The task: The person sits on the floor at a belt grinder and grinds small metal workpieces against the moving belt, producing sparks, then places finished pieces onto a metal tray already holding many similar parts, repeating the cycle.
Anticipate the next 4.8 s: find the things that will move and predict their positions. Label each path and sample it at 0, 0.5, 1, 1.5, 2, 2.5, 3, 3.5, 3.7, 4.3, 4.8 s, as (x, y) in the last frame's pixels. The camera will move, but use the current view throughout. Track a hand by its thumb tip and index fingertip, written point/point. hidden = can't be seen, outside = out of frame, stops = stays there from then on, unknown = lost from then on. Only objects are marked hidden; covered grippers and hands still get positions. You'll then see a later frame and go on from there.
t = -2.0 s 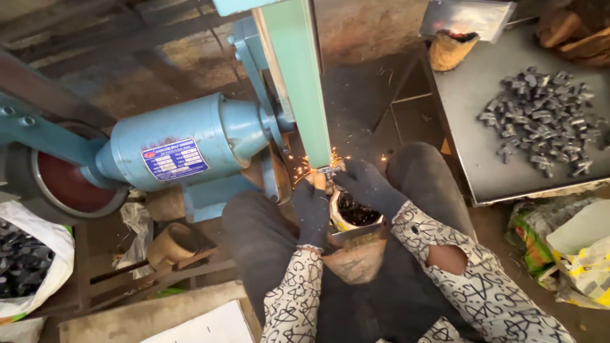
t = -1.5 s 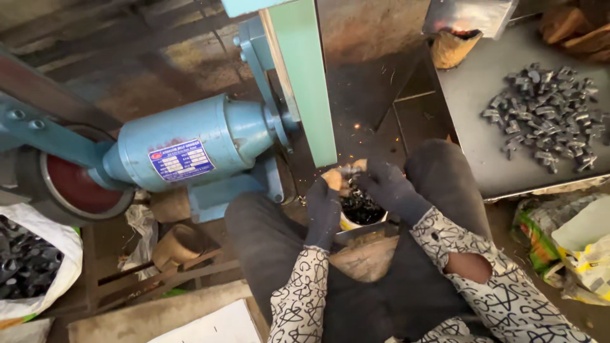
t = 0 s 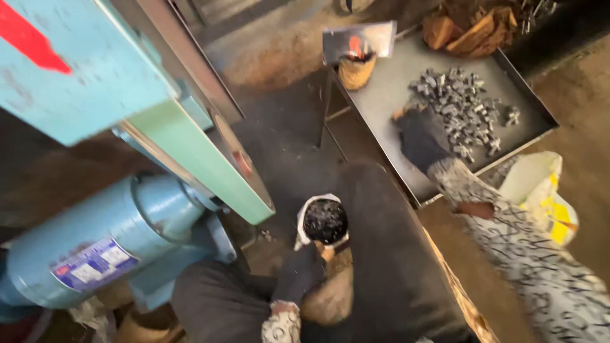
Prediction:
small metal workpiece: hidden hidden (275, 240) (278, 216) (281, 214) (281, 208) (282, 218) (292, 207) (291, 208) (282, 209) (280, 202)
left hand: (328, 248)/(320, 246) (286, 222)/(297, 211) (259, 233)/(269, 222) (273, 223)/(277, 216) (277, 225)/(277, 217) (281, 222)/(280, 218) (273, 225)/(280, 216) (282, 216)/(285, 213) (283, 218)/(285, 213) (276, 221)/(279, 215) (280, 217)/(285, 215)
right hand: (396, 127)/(393, 112) (310, 208)/(306, 195) (280, 251)/(282, 257) (284, 225)/(286, 228) (286, 223)/(290, 222) (292, 219)/(290, 215) (289, 227)/(284, 227) (300, 213)/(302, 213) (301, 214)/(299, 210) (287, 214)/(288, 214) (289, 205)/(286, 201)

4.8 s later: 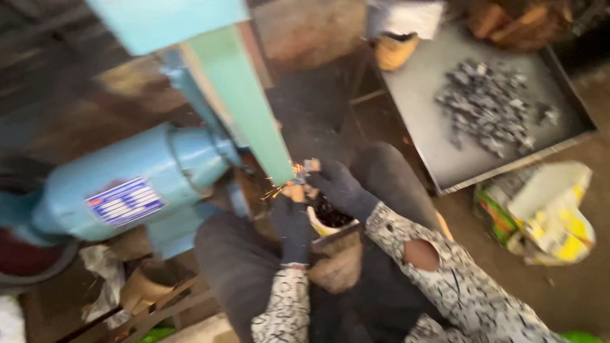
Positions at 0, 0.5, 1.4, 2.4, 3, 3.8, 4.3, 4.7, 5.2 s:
small metal workpiece: hidden hidden (296, 187) (305, 180) (301, 186) (310, 192) (301, 181) (310, 174) hidden
left hand: (299, 189)/(303, 188) (338, 218)/(331, 217) (289, 194)/(293, 185) (299, 193)/(299, 191) (291, 192)/(298, 183) (299, 194)/(300, 190) (296, 189)/(302, 186) (301, 187)/(306, 184) (339, 222)/(331, 214)
right hand: (310, 177)/(307, 173) (449, 119)/(448, 105) (301, 202)/(299, 205) (305, 190)/(302, 190) (308, 191)/(306, 193) (322, 197)/(315, 185) (306, 182)/(305, 182) (313, 175)/(310, 179) (416, 102)/(443, 89)

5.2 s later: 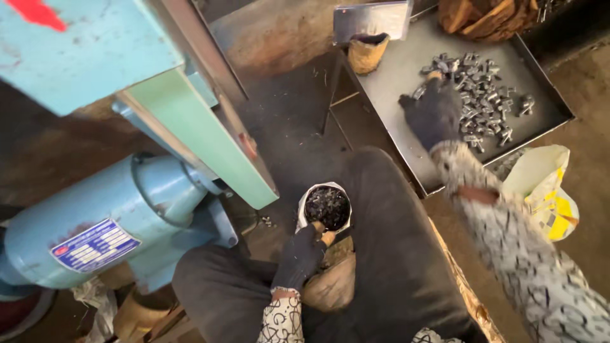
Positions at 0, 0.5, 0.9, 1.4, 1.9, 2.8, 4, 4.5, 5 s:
small metal workpiece: hidden hidden hidden (280, 199) (284, 202) (290, 207) (294, 204) (286, 195) (296, 188)
left hand: (328, 233)/(319, 225) (317, 221)/(314, 214) (282, 213)/(287, 206) (272, 210)/(277, 201) (277, 211)/(280, 203) (285, 211)/(283, 201) (290, 214)/(284, 202) (281, 205)/(287, 202) (290, 202)/(295, 199)
right hand: (394, 104)/(419, 88) (381, 118)/(387, 102) (308, 211)/(304, 200) (287, 215)/(288, 220) (289, 212)/(289, 212) (296, 216)/(292, 206) (301, 212)/(295, 203) (290, 196)/(294, 195) (310, 190)/(307, 186)

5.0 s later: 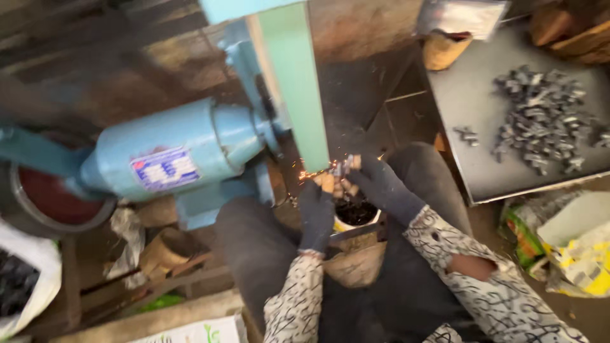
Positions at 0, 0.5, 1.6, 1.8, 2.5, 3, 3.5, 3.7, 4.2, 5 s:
small metal workpiece: (467, 135) hidden (327, 179) (327, 179) (333, 172) (326, 177) (342, 171) (341, 183) (330, 179) (348, 172)
left hand: (332, 180)/(337, 179) (355, 199)/(357, 195) (318, 183)/(324, 178) (320, 182)/(323, 176) (328, 186)/(330, 186) (318, 180)/(322, 176) (332, 178)/(331, 183) (327, 180)/(333, 178) (325, 188)/(319, 179) (340, 188)/(342, 190)
right hand: (355, 171)/(353, 167) (437, 130)/(442, 119) (327, 188)/(329, 193) (329, 189)/(331, 191) (339, 182)/(332, 174) (334, 182)/(331, 181) (349, 177)/(342, 175) (351, 186)/(343, 171) (335, 182)/(333, 186) (363, 168)/(367, 161)

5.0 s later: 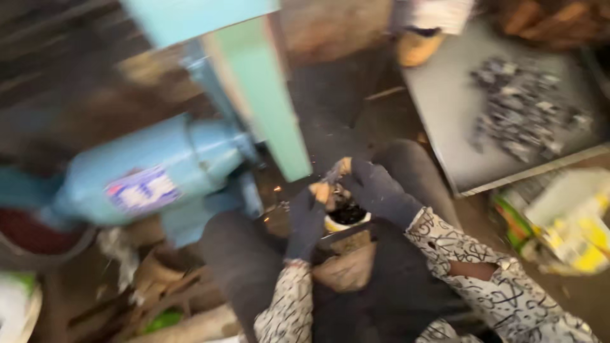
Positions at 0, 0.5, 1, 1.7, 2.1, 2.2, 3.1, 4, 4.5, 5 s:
small metal workpiece: hidden hidden hidden hidden (312, 197) (311, 182) (318, 176) (314, 179) (328, 175) (319, 181)
left hand: (327, 191)/(329, 193) (346, 216)/(337, 213) (350, 200)/(347, 195) (303, 185)/(316, 181) (301, 191)/(311, 185) (300, 190)/(308, 184) (312, 186)/(317, 194) (304, 183)/(308, 177) (317, 179)/(318, 179) (310, 190)/(307, 182)
right hand: (347, 169)/(350, 162) (465, 77)/(485, 57) unknown

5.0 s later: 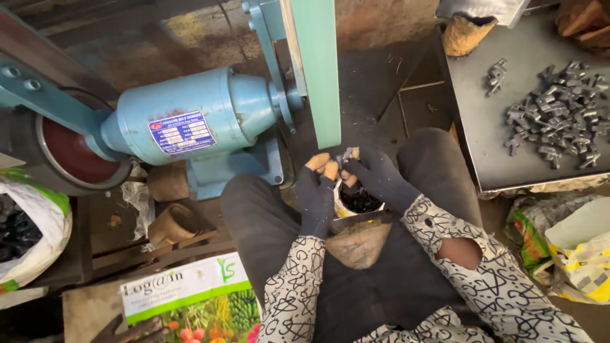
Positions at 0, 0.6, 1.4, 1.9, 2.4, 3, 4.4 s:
small metal workpiece: hidden hidden hidden (329, 178) (335, 158) (341, 154) (347, 166)
left hand: (334, 164)/(331, 157) (339, 161)/(341, 160) (345, 171)/(357, 174) (319, 164)/(324, 158) (327, 160)/(333, 163) (335, 166)/(335, 169) (334, 166)/(337, 161)
right hand: (347, 163)/(345, 169) (353, 148)/(349, 149) (395, 129)/(399, 120) (328, 185)/(327, 191) (335, 168)/(335, 176) (342, 160)/(341, 163) (354, 173)/(350, 153)

